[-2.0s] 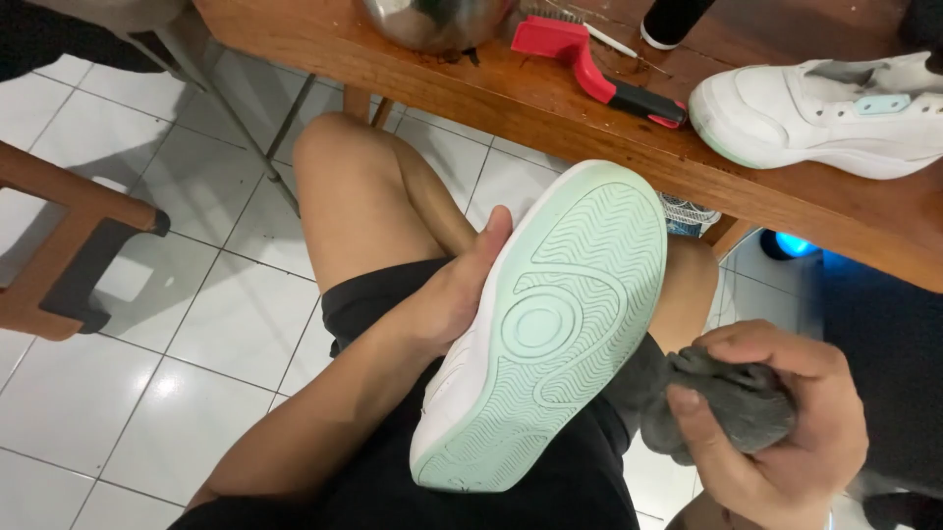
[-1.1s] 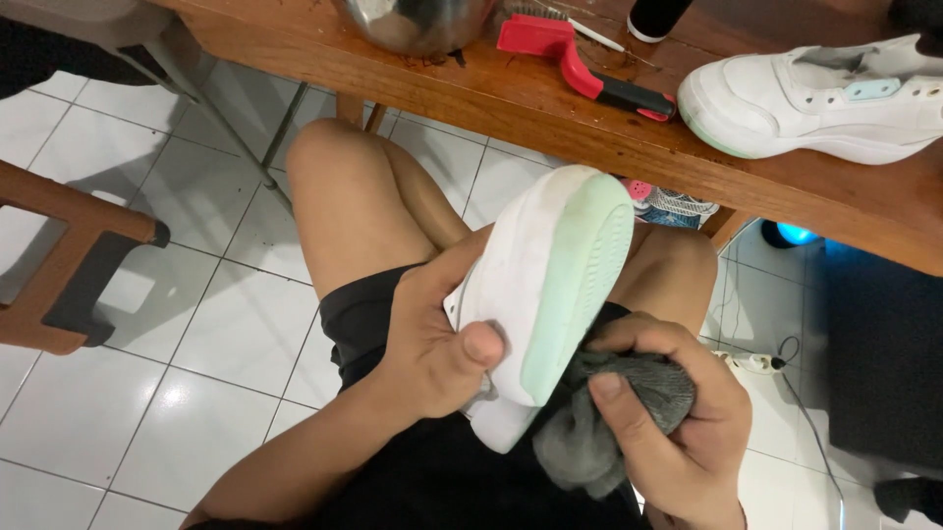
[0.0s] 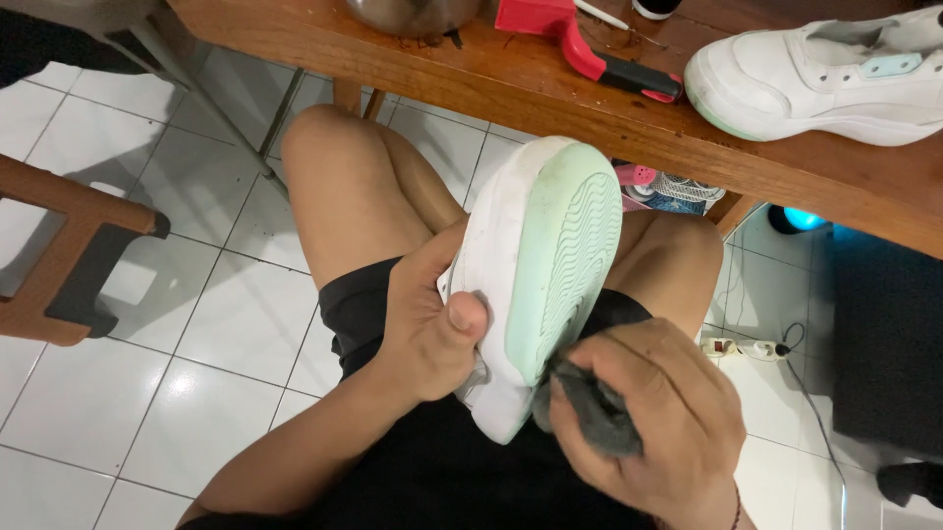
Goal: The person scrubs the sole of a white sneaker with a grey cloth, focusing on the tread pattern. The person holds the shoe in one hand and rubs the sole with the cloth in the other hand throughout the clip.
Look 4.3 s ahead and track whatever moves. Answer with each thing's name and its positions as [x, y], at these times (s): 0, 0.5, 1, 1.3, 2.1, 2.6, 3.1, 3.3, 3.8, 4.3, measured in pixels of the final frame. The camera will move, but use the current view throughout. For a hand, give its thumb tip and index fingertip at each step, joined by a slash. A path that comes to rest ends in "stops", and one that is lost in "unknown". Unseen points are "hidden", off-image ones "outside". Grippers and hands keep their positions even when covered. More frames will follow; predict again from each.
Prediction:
white sneaker with mint sole: [533, 287] [542, 290] [553, 301] [551, 304] [559, 303] [558, 301] [543, 293] [548, 289] [504, 278] [523, 332]
grey cloth: [589, 406] [612, 377] [632, 379] [598, 419] [642, 386] [628, 376] [659, 394] [653, 368] [701, 331] [657, 288]
left hand: [466, 307]/[525, 243] [483, 306]/[537, 247] [503, 307]/[558, 261] [506, 306]/[561, 252] [512, 283]/[568, 264] [513, 282]/[565, 264] [470, 239]/[475, 286] [472, 220]/[472, 273] [400, 180]/[513, 163] [481, 195]/[597, 238]
right hand: [560, 364]/[582, 353] [587, 333]/[604, 327] [594, 328]/[619, 321] [563, 368]/[584, 366] [602, 347]/[619, 324] [589, 334]/[615, 316] [612, 352]/[638, 337] [604, 329]/[630, 308] [736, 345]/[798, 229] [686, 263]/[693, 230]

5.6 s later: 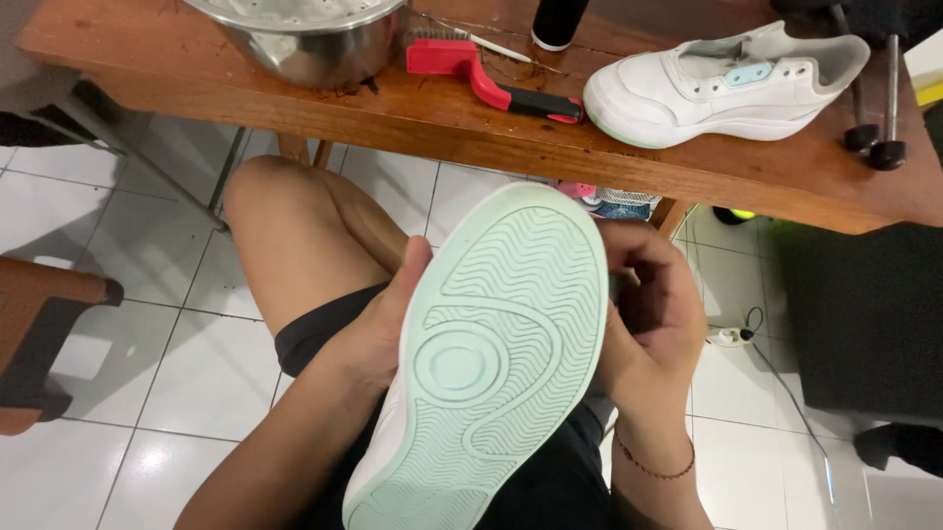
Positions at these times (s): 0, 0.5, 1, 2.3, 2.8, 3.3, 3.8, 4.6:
white sneaker with mint sole: [482, 361] [485, 370] [483, 365] [464, 351] [460, 353] [460, 366] [484, 357] [460, 359]
grey cloth: [617, 287] hidden hidden [564, 364] [561, 366] [605, 315] [591, 384] [605, 287]
left hand: [408, 257]/[531, 275] [427, 262]/[541, 304] [419, 259]/[514, 317] [466, 257]/[467, 321] [467, 265]/[450, 329] [469, 267]/[467, 334] [468, 248]/[484, 325] [462, 242]/[447, 319]
right hand: [582, 282]/[599, 240] [609, 274]/[597, 268] [613, 273]/[616, 247] [545, 307]/[550, 310] [542, 314]/[548, 312] [494, 380]/[502, 358] [558, 352]/[575, 336] [495, 360]/[487, 328]

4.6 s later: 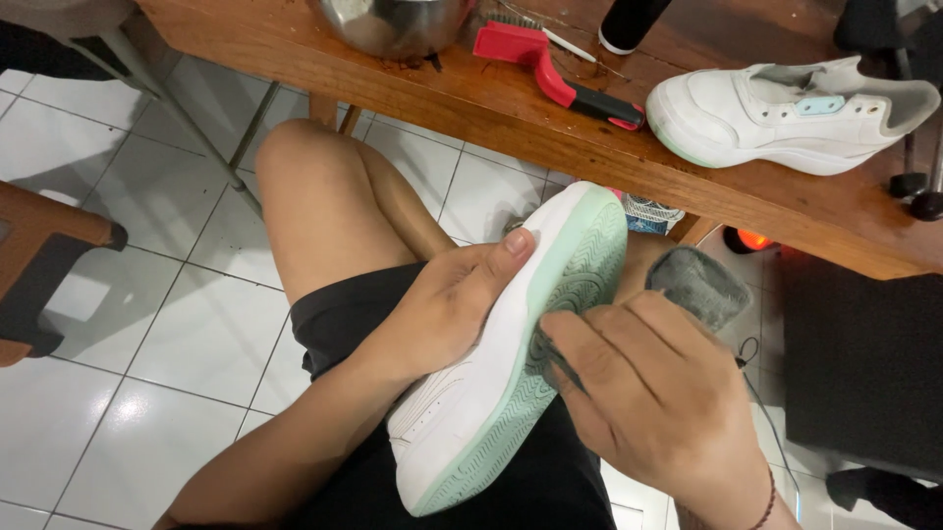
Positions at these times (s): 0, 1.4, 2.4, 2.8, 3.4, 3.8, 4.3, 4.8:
grey cloth: [685, 297] [580, 347] [597, 339] [592, 365] [599, 364] [601, 369] [614, 381] [626, 380]
left hand: [528, 232]/[497, 308] [504, 209]/[561, 251] [496, 228]/[546, 282] [504, 235]/[481, 307] [507, 231]/[485, 306] [503, 241]/[488, 311] [495, 240]/[491, 310] [509, 239]/[490, 311]
right hand: [556, 356]/[550, 323] [551, 310]/[556, 295] [566, 283]/[574, 272] [558, 319]/[570, 309] [568, 315]/[584, 307] [574, 331]/[580, 328] [592, 336]/[606, 326] [605, 336]/[615, 322]

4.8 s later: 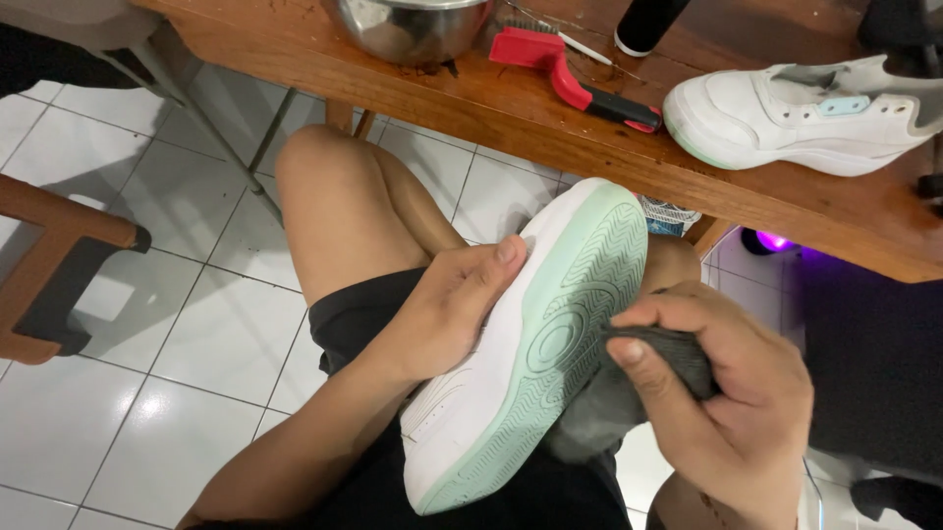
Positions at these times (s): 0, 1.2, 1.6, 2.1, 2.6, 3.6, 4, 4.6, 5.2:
white sneaker with mint sole: [525, 346] [530, 293] [532, 296] [540, 300] [540, 307] [528, 305] [535, 306] [534, 307] [524, 305]
grey cloth: [634, 383] [670, 302] [615, 345] [585, 332] [589, 377] [594, 353] [606, 350] [586, 364] [620, 362]
left hand: [517, 241]/[497, 312] [505, 198]/[553, 231] [511, 204]/[551, 230] [520, 219]/[535, 276] [522, 225]/[523, 285] [513, 232]/[491, 280] [528, 236]/[505, 286] [531, 234]/[498, 284] [498, 229]/[484, 278]
right hand: [613, 339]/[622, 324] [564, 287]/[544, 269] [590, 321]/[590, 306] [558, 304]/[558, 291] [556, 370]/[553, 347] [567, 329]/[578, 313] [586, 317]/[593, 311] [565, 342]/[570, 333] [639, 326]/[651, 308]

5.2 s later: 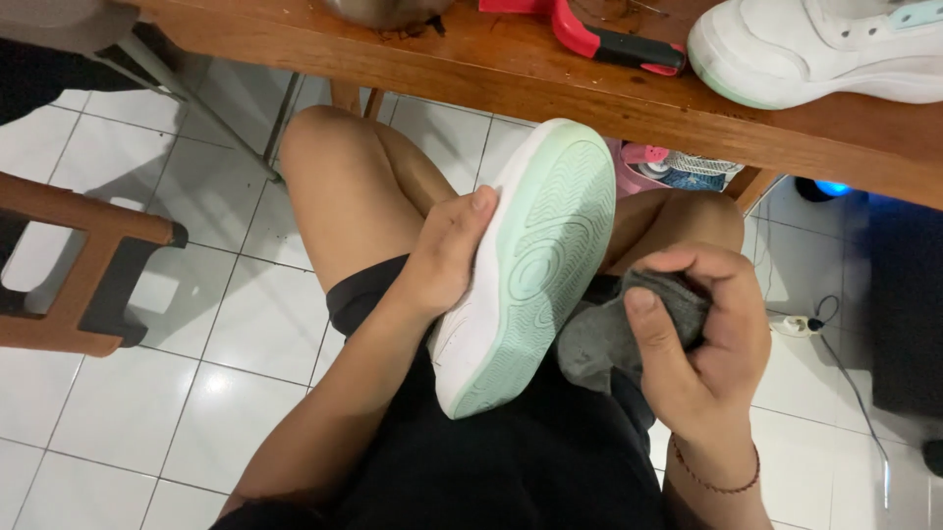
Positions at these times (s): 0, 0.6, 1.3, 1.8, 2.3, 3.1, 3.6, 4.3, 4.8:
white sneaker with mint sole: [523, 271] [543, 279] [494, 275] [503, 272] [549, 310] [551, 315] [551, 318] [543, 318] [518, 277]
grey cloth: [626, 327] [647, 269] [606, 297] [669, 289] [635, 379] [676, 316] hidden hidden [640, 329]
left hand: [488, 190]/[480, 244] [496, 185]/[547, 247] [428, 186]/[522, 204] [434, 195]/[525, 206] [503, 225]/[557, 276] [495, 245]/[581, 275] [492, 246]/[583, 279] [483, 244]/[583, 270] [459, 199]/[533, 224]
right hand: [646, 286]/[660, 265] [698, 210]/[694, 192] [561, 303]/[561, 294] [759, 237]/[752, 249] [654, 271]/[628, 250] [638, 245]/[654, 219] [636, 264]/[638, 241] [637, 262]/[629, 240] [706, 245]/[695, 240]

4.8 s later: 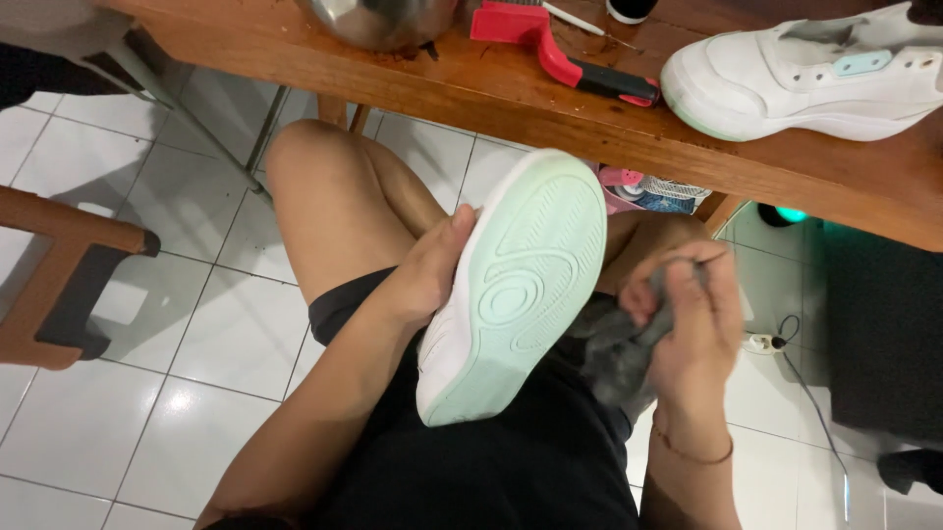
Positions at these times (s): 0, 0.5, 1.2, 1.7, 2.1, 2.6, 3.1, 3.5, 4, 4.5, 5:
grey cloth: [626, 339] [573, 325] [552, 325] [556, 345] [559, 349] [578, 357] [563, 299] [620, 264] [608, 263] [589, 325] [562, 332]
left hand: [456, 212]/[526, 238] [479, 201]/[473, 257] [479, 203]/[468, 261] [499, 222]/[493, 271] [505, 226]/[513, 258] [481, 190]/[487, 251] [503, 192]/[489, 256] [502, 195]/[471, 258] [503, 197]/[495, 264] [482, 194]/[505, 257] [486, 193]/[491, 257]
right hand: [686, 260]/[676, 256] [547, 307]/[556, 296] [531, 310]/[536, 302] [535, 326]/[542, 320] [530, 328]/[540, 317] [586, 310]/[585, 284] [551, 282]/[544, 268] [558, 298]/[524, 284] [547, 301]/[525, 304] [568, 319]/[574, 296] [530, 313]/[539, 293]

